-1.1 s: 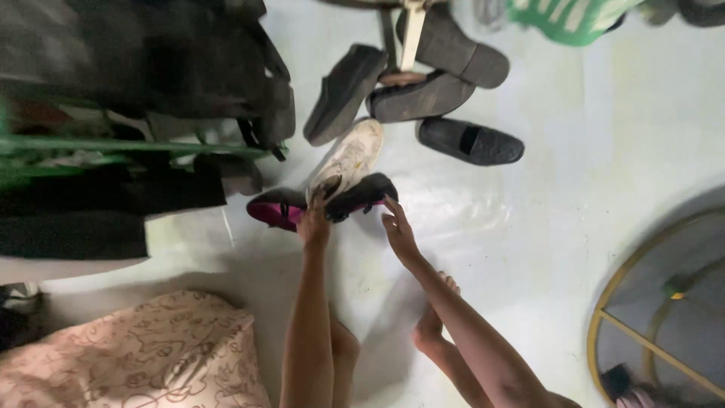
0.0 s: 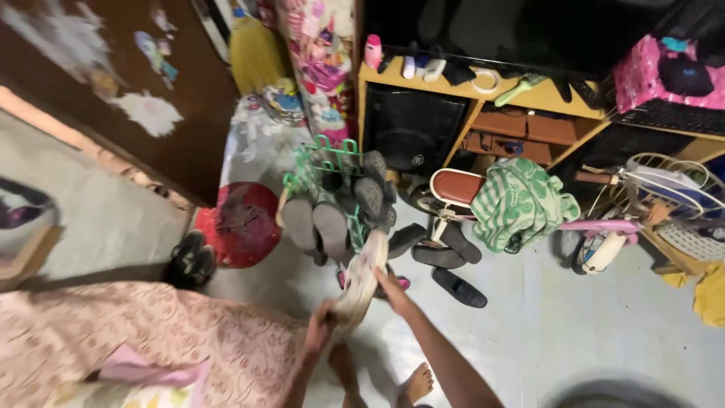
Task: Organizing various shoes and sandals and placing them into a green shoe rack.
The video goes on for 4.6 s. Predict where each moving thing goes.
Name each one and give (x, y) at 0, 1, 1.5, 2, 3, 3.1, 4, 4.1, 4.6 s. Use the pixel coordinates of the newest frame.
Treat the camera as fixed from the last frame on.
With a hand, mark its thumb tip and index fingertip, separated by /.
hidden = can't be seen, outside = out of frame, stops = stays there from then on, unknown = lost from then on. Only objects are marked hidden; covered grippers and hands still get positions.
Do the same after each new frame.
white sneaker: (361, 281) (234, 207) (202, 134) (223, 113) (267, 86) (279, 94) (274, 95) (272, 100) (297, 119)
left hand: (336, 317)/(338, 307) (201, 246)/(204, 244) (181, 145)/(197, 143) (193, 101)/(207, 100) (272, 79)/(274, 84) (280, 82)/(282, 88) (254, 94)/(273, 61) (259, 96)/(272, 67) (285, 113)/(299, 86)
right hand: (375, 270)/(383, 264) (210, 223)/(239, 187) (165, 154)/(209, 121) (246, 93)/(244, 87) (266, 72)/(268, 72) (280, 86)/(281, 86) (293, 123)/(288, 125) (294, 125)/(290, 127) (294, 148)/(307, 149)

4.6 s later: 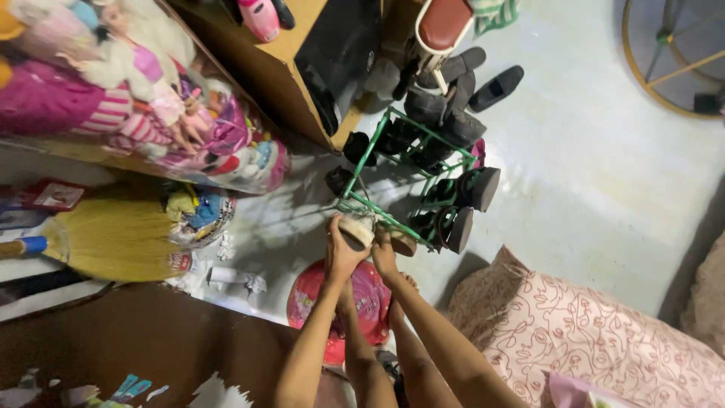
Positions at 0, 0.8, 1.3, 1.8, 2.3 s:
white sneaker: (356, 229) (373, 193) (361, 225) (359, 226) (372, 214)
left hand: (370, 243)/(338, 212) (387, 208)/(354, 181) (377, 231)/(343, 209) (377, 235)/(345, 208) (384, 218)/(358, 185)
right hand: (375, 242)/(378, 226) (374, 247)/(377, 233) (378, 247)/(380, 232) (369, 202)/(367, 209) (375, 199)/(377, 200)

